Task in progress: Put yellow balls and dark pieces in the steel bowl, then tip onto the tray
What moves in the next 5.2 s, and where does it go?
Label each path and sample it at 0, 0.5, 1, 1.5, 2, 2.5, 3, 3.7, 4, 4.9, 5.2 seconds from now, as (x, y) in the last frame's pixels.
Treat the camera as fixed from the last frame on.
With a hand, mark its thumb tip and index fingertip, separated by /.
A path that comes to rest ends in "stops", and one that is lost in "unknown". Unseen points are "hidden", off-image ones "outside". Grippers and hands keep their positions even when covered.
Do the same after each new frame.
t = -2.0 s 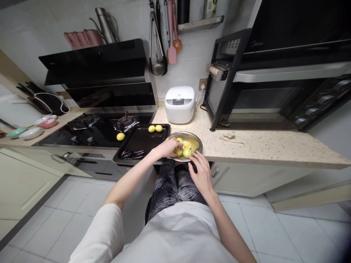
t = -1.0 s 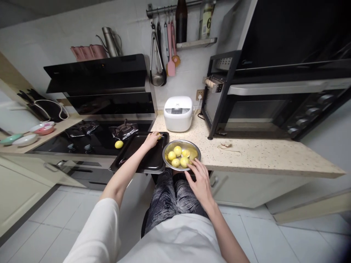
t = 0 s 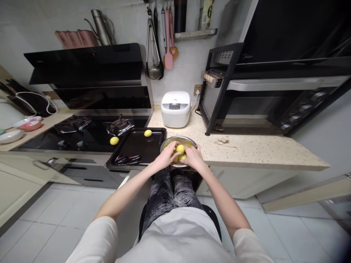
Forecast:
yellow ball: (168, 141) (181, 152) (178, 151) (180, 151) (176, 157) (176, 157) (181, 160) stops
yellow ball: (148, 133) (148, 133) (148, 133) (148, 133) (148, 133) (148, 133) (148, 133) (149, 131) (149, 132) (177, 147) (177, 148)
yellow ball: hidden hidden hidden hidden (174, 146) (174, 146) (174, 147) (174, 147) (174, 147) (182, 152) (182, 152)
left hand: (181, 153)/(182, 147) (180, 155)/(183, 149) (177, 154)/(182, 150) (177, 154)/(183, 149) (176, 161)/(180, 155) (176, 161)/(180, 155) (179, 164)/(184, 158) (151, 137)/(154, 129) (151, 137)/(153, 132) (181, 152)/(185, 146) (181, 151)/(183, 150)
right hand: (180, 159)/(182, 152) (190, 156)/(187, 148) (191, 152)/(187, 146) (190, 150)/(188, 144) (183, 157)/(183, 153) (180, 161)/(178, 153) (187, 160)/(183, 156) (190, 162)/(187, 163) (190, 165)/(186, 165) stops

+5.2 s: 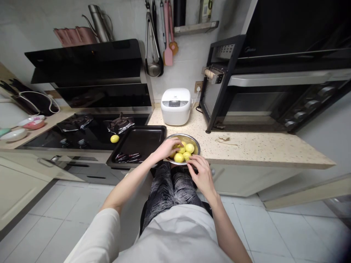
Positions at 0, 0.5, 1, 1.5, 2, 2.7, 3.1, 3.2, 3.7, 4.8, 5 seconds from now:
dark oblong piece: hidden hidden hidden (137, 156) (170, 161) (175, 146) (172, 146) stops
dark oblong piece: hidden hidden hidden hidden hidden hidden hidden hidden (136, 156) (174, 164) (179, 153)
left hand: (180, 149)/(183, 148) (176, 149)/(181, 145) (136, 154)/(141, 149) (134, 154)/(138, 153) (169, 163)/(171, 160) (163, 162)/(166, 157) (162, 162)/(166, 158) (162, 162)/(166, 158) (136, 157)/(141, 153) (173, 167)/(175, 164) (165, 163)/(167, 157)
right hand: (189, 164)/(185, 163) (190, 164)/(187, 163) (190, 166)/(187, 163) (190, 165)/(186, 163) (182, 170)/(178, 161) (178, 146)/(178, 148) (176, 147)/(174, 147) (176, 146)/(174, 147) (177, 151)/(176, 150) (181, 163)/(177, 162) (181, 153)/(180, 153)

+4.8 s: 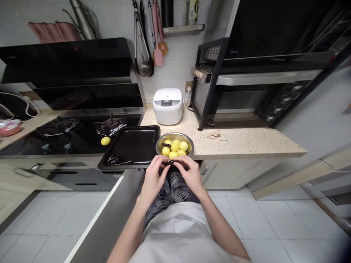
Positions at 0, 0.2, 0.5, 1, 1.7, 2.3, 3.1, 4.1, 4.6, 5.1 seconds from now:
dark oblong piece: (169, 162) (173, 151) (171, 148) stops
dark oblong piece: hidden hidden hidden hidden hidden (128, 164) (173, 163) (180, 150) stops
left hand: (168, 165)/(170, 162) (160, 162)/(162, 156) (157, 162)/(160, 156) (122, 159)/(127, 154) (134, 159)/(134, 164) (129, 163)/(134, 163) (170, 164)/(173, 164) (130, 153)/(134, 151) (115, 161)/(121, 156) (117, 161)/(120, 157)
right hand: (176, 161)/(172, 159) (176, 151)/(174, 151) (172, 149)/(170, 149) (177, 154)/(175, 154) (181, 161)/(178, 162) (182, 162)/(178, 163) (176, 165)/(172, 163) (182, 149)/(178, 152) (184, 155)/(181, 155) (184, 160)/(181, 160)

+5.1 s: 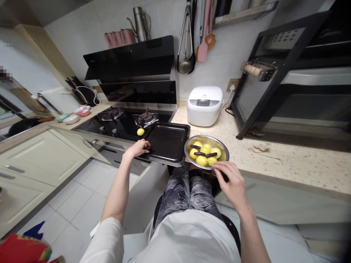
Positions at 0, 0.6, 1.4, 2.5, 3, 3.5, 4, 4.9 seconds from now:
dark oblong piece: (147, 148) (188, 160) (210, 143) (205, 145) stops
dark oblong piece: hidden hidden hidden hidden (149, 154) (170, 157) (201, 163) (211, 147)
left hand: (147, 152)/(150, 148) (187, 160)/(185, 158) (194, 164)/(197, 163) (172, 153)/(176, 153) (151, 152)/(154, 152) (158, 152)/(159, 151) (200, 164)/(199, 162) (184, 158)/(187, 157)
right hand: (216, 170)/(212, 168) (200, 171)/(197, 164) (209, 145)/(208, 144) (206, 144)/(204, 146) (205, 150)/(205, 152) (209, 158)/(208, 161) (202, 164)/(200, 161) (212, 147)/(210, 146)

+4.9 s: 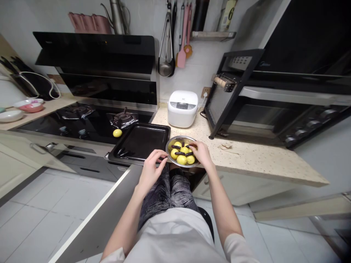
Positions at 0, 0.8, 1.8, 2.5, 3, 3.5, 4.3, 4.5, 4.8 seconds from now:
dark oblong piece: hidden hidden (180, 164) (190, 156) (193, 148) stops
dark oblong piece: hidden hidden (172, 159) (169, 155) (169, 155) (173, 154) (181, 145) (182, 144) (179, 146)
left hand: (166, 158)/(169, 157) (126, 154)/(125, 151) (175, 162)/(175, 161) (172, 159)/(172, 161) (169, 159)/(171, 161) (172, 157)/(172, 157) (177, 144)/(184, 146) (176, 144)/(183, 146) (174, 143)/(180, 145)
right hand: (191, 146)/(189, 145) (194, 156)/(192, 155) (182, 167)/(178, 160) (187, 157)/(190, 155) (192, 149)/(191, 148) (192, 150)/(192, 149) (194, 149)/(191, 149) (194, 149)/(191, 149) (196, 149)/(195, 150)

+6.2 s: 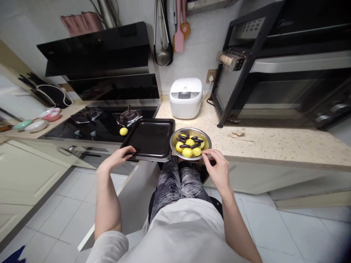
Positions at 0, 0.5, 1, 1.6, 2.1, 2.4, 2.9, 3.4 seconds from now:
dark oblong piece: (132, 153) (160, 145) (186, 143) (185, 143) (185, 143) (185, 143) hidden hidden
left hand: (133, 155)/(135, 154) (160, 145)/(164, 145) (185, 144)/(190, 142) (167, 149)/(172, 146) (172, 154)/(176, 149) (182, 151)/(184, 138) (182, 150)/(189, 138) (185, 149)/(189, 141)
right hand: (204, 154)/(201, 155) (204, 155)/(201, 156) (207, 157)/(203, 158) (209, 158)/(204, 159) (210, 157)/(206, 157) (202, 147)/(198, 140) (196, 147)/(190, 140) (197, 148)/(193, 142)

